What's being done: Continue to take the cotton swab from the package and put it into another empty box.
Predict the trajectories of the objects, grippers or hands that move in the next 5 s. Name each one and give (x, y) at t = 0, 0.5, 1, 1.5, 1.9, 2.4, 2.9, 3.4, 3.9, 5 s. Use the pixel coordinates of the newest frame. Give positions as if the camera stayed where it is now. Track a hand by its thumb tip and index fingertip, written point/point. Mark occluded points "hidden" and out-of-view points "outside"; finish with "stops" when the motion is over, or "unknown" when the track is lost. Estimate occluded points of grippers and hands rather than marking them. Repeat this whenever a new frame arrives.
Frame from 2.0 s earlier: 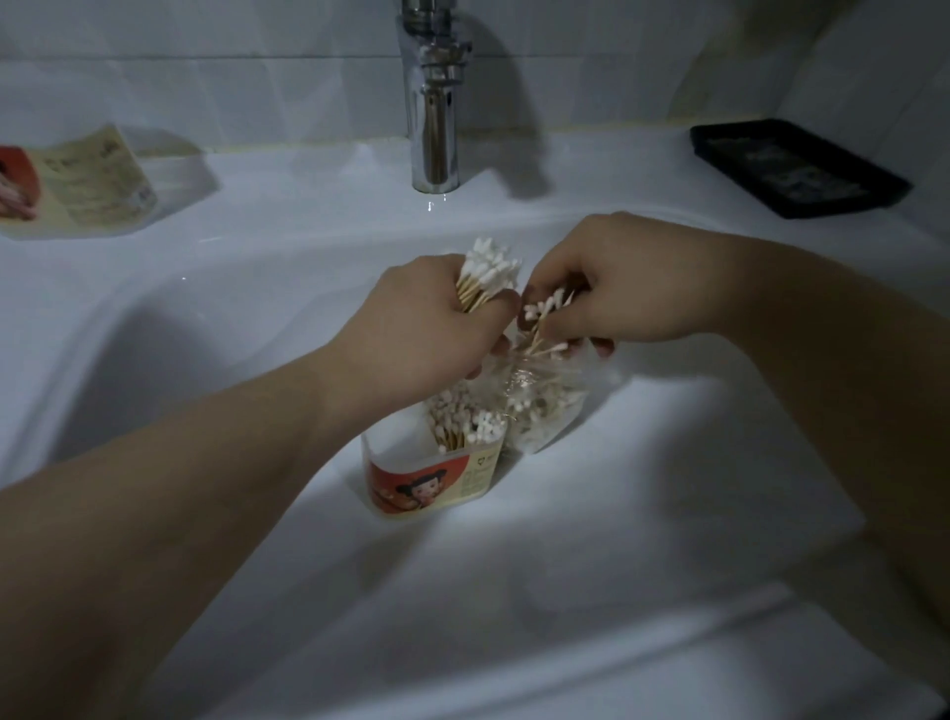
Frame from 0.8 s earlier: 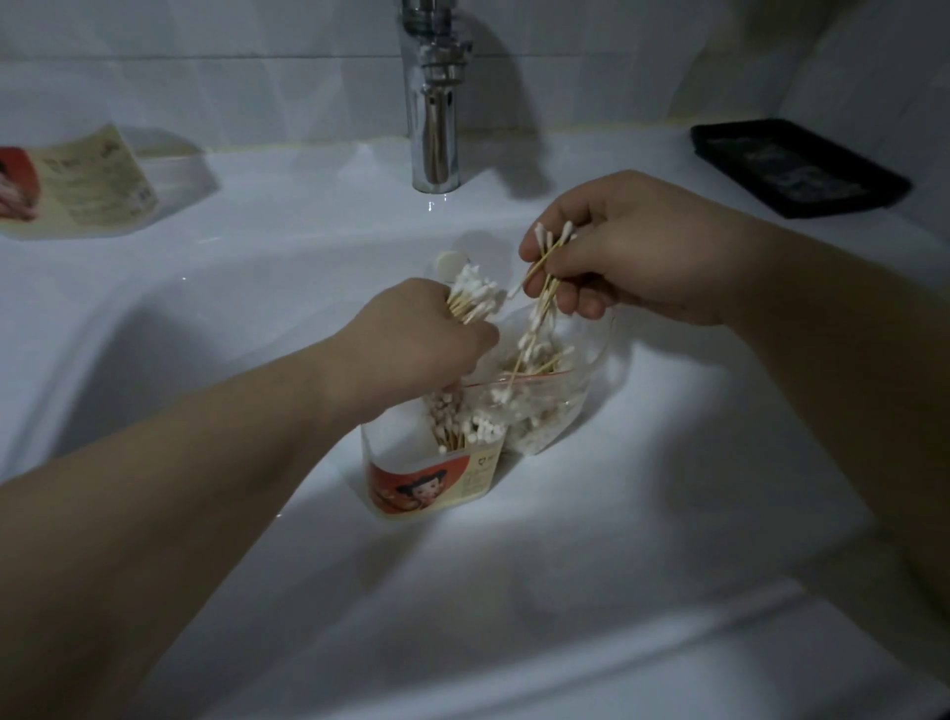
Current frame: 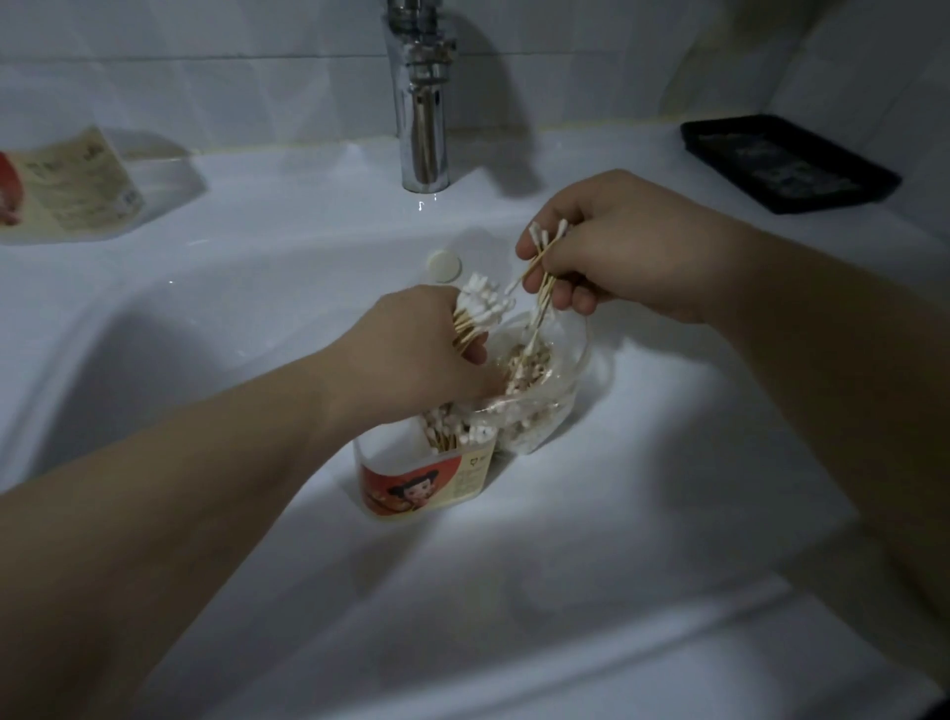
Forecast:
large bundle of cotton swabs: (477, 312) (461, 277) (463, 269) (473, 288) (465, 296) (457, 295) (448, 255) (471, 268) (474, 281) (460, 280)
small bunch of cotton swabs: (545, 267) (543, 262) (523, 258) (523, 280) (537, 280) (547, 285) (529, 300) (519, 278) (511, 270) hidden
left hand: (501, 375)/(475, 357) (476, 309)/(462, 318) (527, 315)/(514, 307) (496, 356)/(502, 346) (483, 345)/(488, 358) (494, 328)/(474, 342) (499, 271)/(479, 301) (506, 304)/(502, 308) (524, 311)/(500, 319) (518, 292)/(518, 303)
right hand: (563, 260)/(526, 262) (559, 262)/(526, 260) (535, 267)/(506, 266) (526, 273)/(503, 269) (559, 263)/(539, 264) (575, 257)/(564, 261) (554, 277)/(525, 287) (519, 267)/(512, 270) (502, 266)/(496, 266) (503, 253)/(453, 247)

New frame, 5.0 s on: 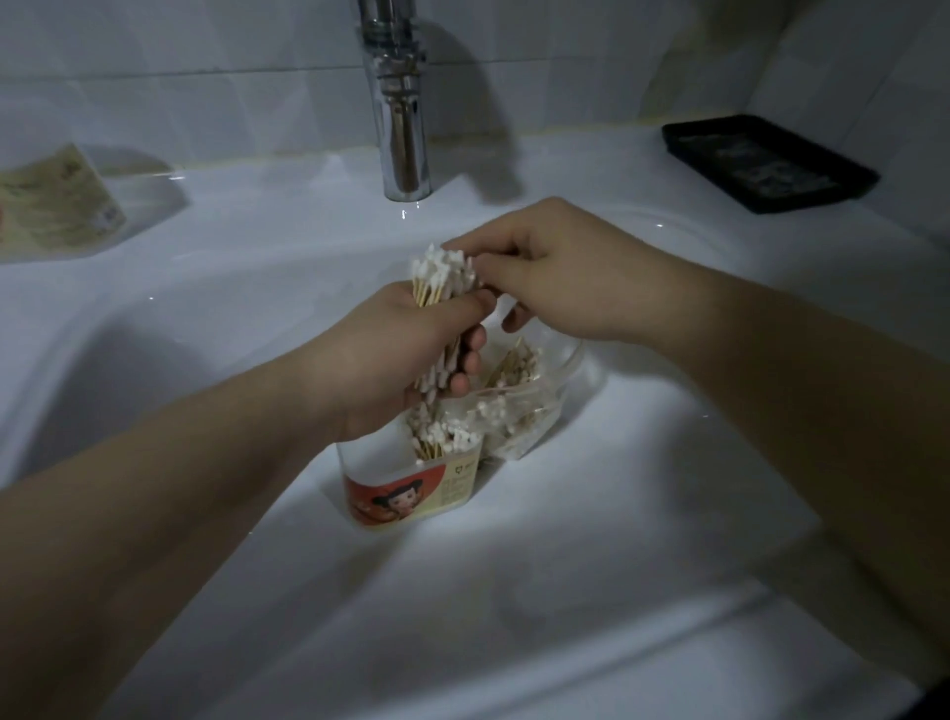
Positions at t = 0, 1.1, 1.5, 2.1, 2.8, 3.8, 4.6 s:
large bundle of cotton swabs: (439, 288) (427, 289) (391, 265) (419, 277) (451, 312) (439, 278) (440, 281)
small bunch of cotton swabs: hidden hidden hidden (514, 362) (528, 318) (494, 290) (498, 226)
left hand: (498, 299)/(498, 310) (489, 283)/(494, 297) (460, 267)/(447, 279) (480, 282)/(468, 296) (482, 344)/(474, 358) (492, 302)/(493, 297) (491, 295)/(487, 313)
right hand: (483, 260)/(433, 256) (422, 371)/(406, 248) (467, 287)/(451, 249) (521, 382)/(488, 392) (524, 316)/(493, 320) (497, 291)/(483, 277) (505, 255)/(494, 249)

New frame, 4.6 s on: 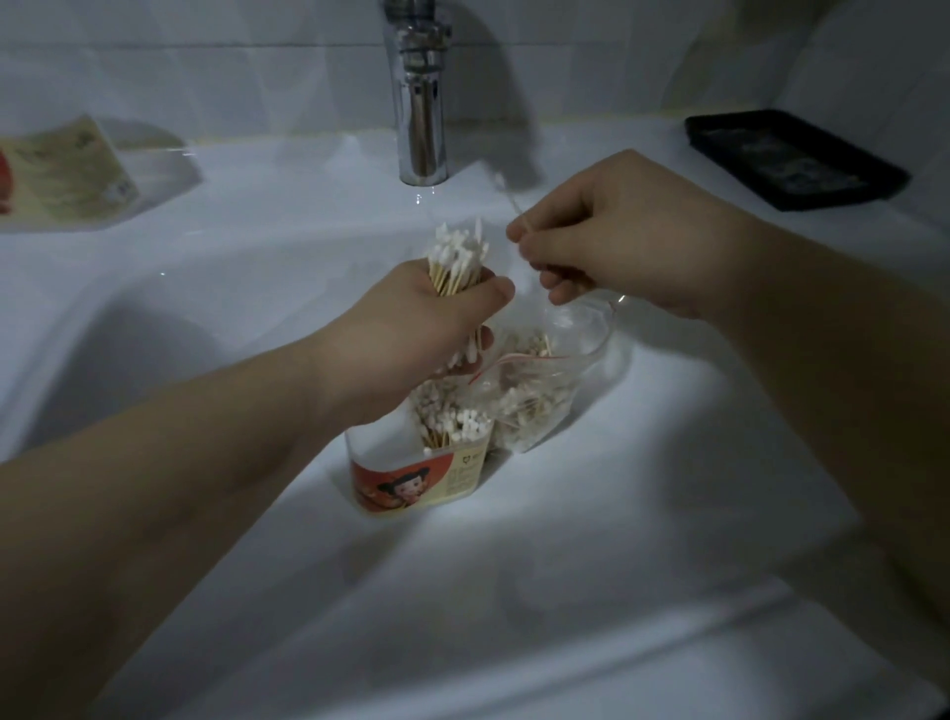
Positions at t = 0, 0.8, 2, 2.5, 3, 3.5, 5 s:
large bundle of cotton swabs: (456, 267) (443, 269) (414, 261) (419, 262) (434, 265) (458, 273) (463, 274)
small bunch of cotton swabs: hidden hidden hidden (516, 374) (502, 351) (516, 291) hidden
left hand: (507, 283)/(501, 301) (500, 271)/(516, 274) (474, 249)/(470, 274) (459, 223)/(462, 250) (484, 247)/(490, 270) (513, 272)/(516, 284) (514, 284)/(516, 306)
right hand: (522, 243)/(511, 236) (461, 372)/(441, 232) (514, 301)/(497, 314) (511, 405)/(493, 382) (501, 341)/(496, 339) (527, 281)/(517, 279) (535, 371)/(549, 370)

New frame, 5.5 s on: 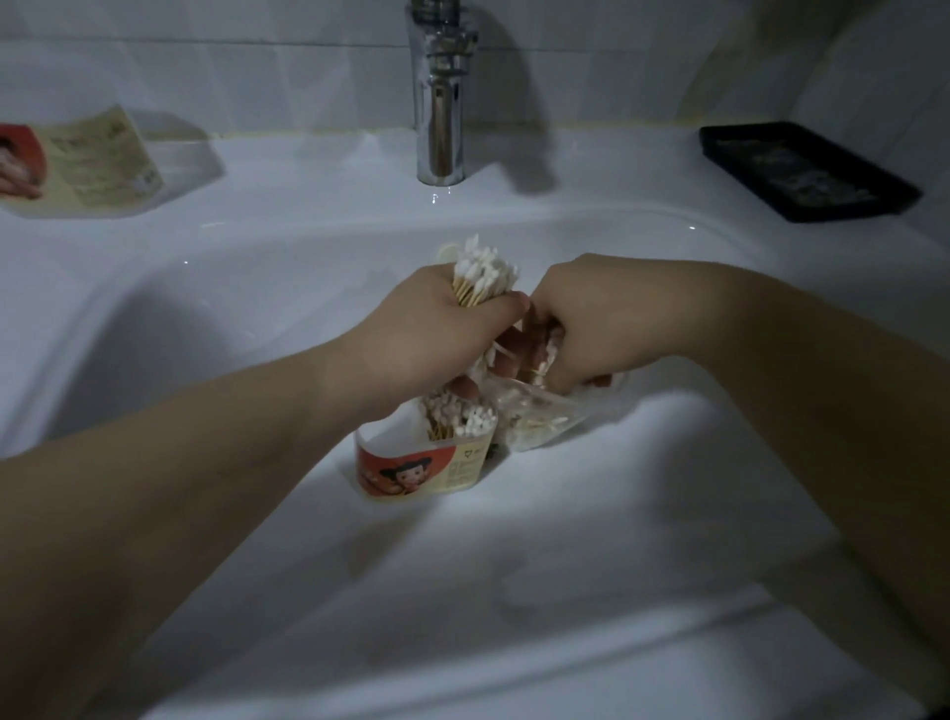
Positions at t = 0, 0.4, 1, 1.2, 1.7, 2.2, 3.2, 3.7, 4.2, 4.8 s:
small bunch of cotton swabs: (548, 353) (546, 349) (569, 297) (567, 295) (572, 280) (551, 307) (561, 306) (545, 272) (539, 253) hidden
left hand: (520, 296)/(524, 315) (514, 305)/(509, 322) (512, 311)/(500, 330) (511, 309)/(497, 327) (516, 292)/(510, 304) (526, 312)/(522, 301) (529, 323)/(532, 305) (521, 282)/(521, 297) (532, 283)/(539, 298) (536, 299)/(529, 327)
right hand: (553, 378)/(553, 366) (559, 327)/(544, 336) (602, 266)/(580, 264) (596, 272)/(575, 270) (599, 252)/(582, 251) (563, 292)/(545, 284) (561, 318)/(545, 301) (559, 264)/(555, 233) (553, 245)/(545, 220) (531, 243)/(533, 234)

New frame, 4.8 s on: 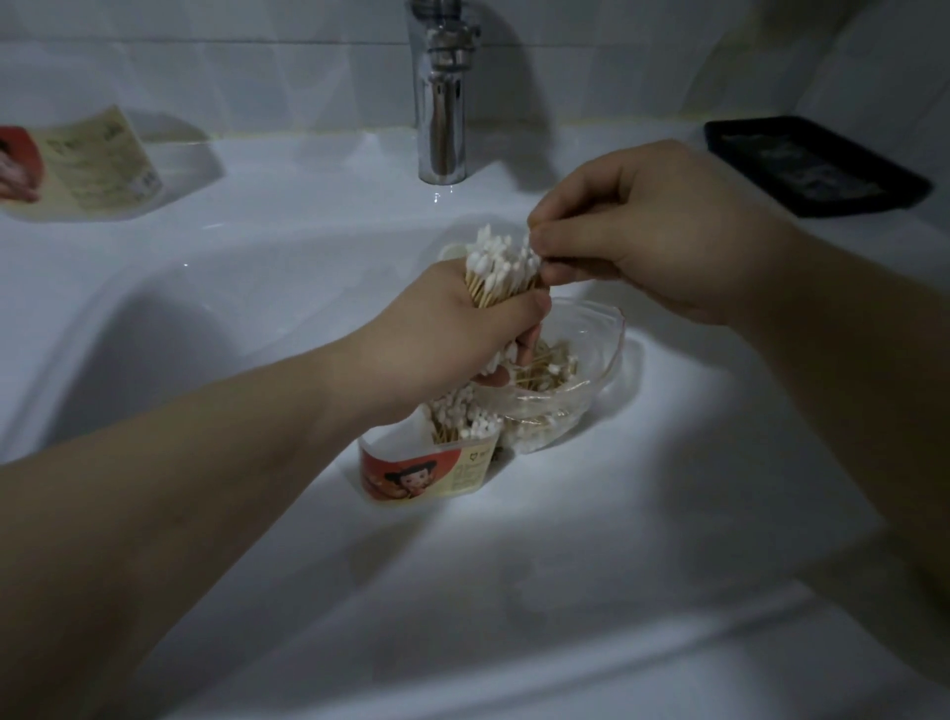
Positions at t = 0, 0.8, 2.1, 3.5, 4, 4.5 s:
large bundle of cotton swabs: (499, 275) (463, 262) (489, 278) (472, 265) (461, 256) (461, 261)
small bunch of cotton swabs: hidden (544, 359) (551, 253) (516, 261) hidden hidden
small bunch of cotton swabs: hidden hidden hidden hidden (549, 361) (522, 279)
left hand: (542, 298)/(535, 326) (505, 268)/(508, 282) (528, 321)/(525, 320) (523, 287)/(517, 293) (508, 282)/(507, 278) (515, 270)/(526, 276)
right hand: (536, 240)/(538, 232) (547, 372)/(513, 358) (543, 254)/(533, 241) (514, 313)/(517, 315) (535, 341)/(543, 342) (518, 278)/(524, 285)

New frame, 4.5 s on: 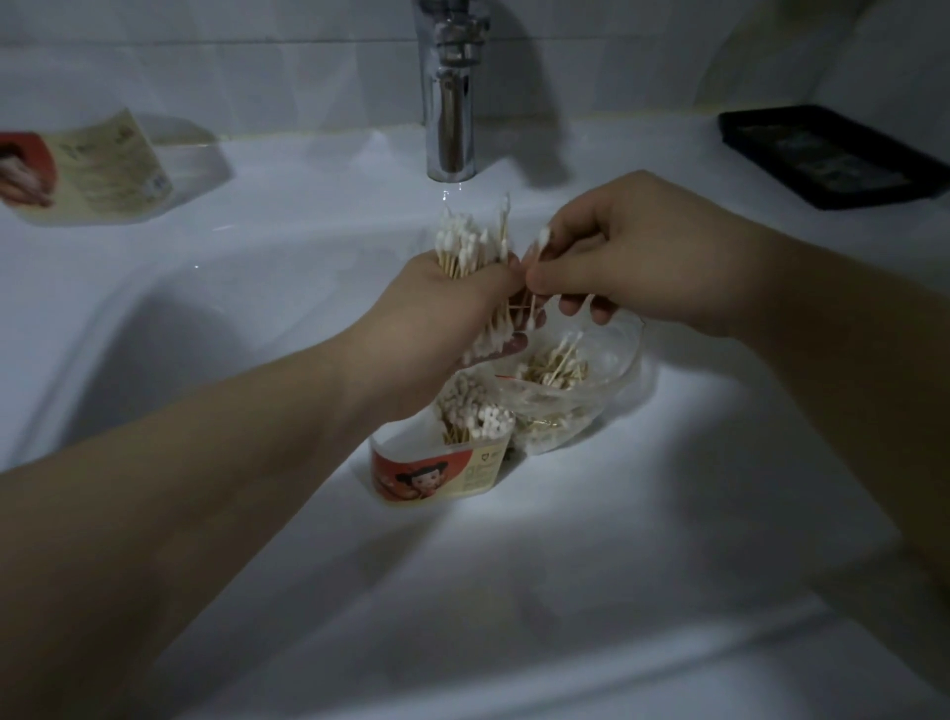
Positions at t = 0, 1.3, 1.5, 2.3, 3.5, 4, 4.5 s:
large bundle of cotton swabs: (471, 260) (478, 270) (478, 270) (487, 277) (502, 304) (497, 307) (485, 296)
small bunch of cotton swabs: hidden hidden (557, 355) (566, 334) hidden (550, 359) (566, 324)
left hand: (525, 269)/(537, 274) (527, 288)/(526, 293) (523, 287)/(524, 293) (532, 303)/(529, 312) (543, 360)/(536, 354) (526, 347)/(514, 357) (519, 333)/(507, 338)
right hand: (529, 276)/(534, 283) (585, 285)/(544, 294) (562, 362)/(522, 353) (572, 335)/(544, 349) (516, 382)/(569, 385) (558, 346)/(551, 350) (583, 299)/(573, 314)

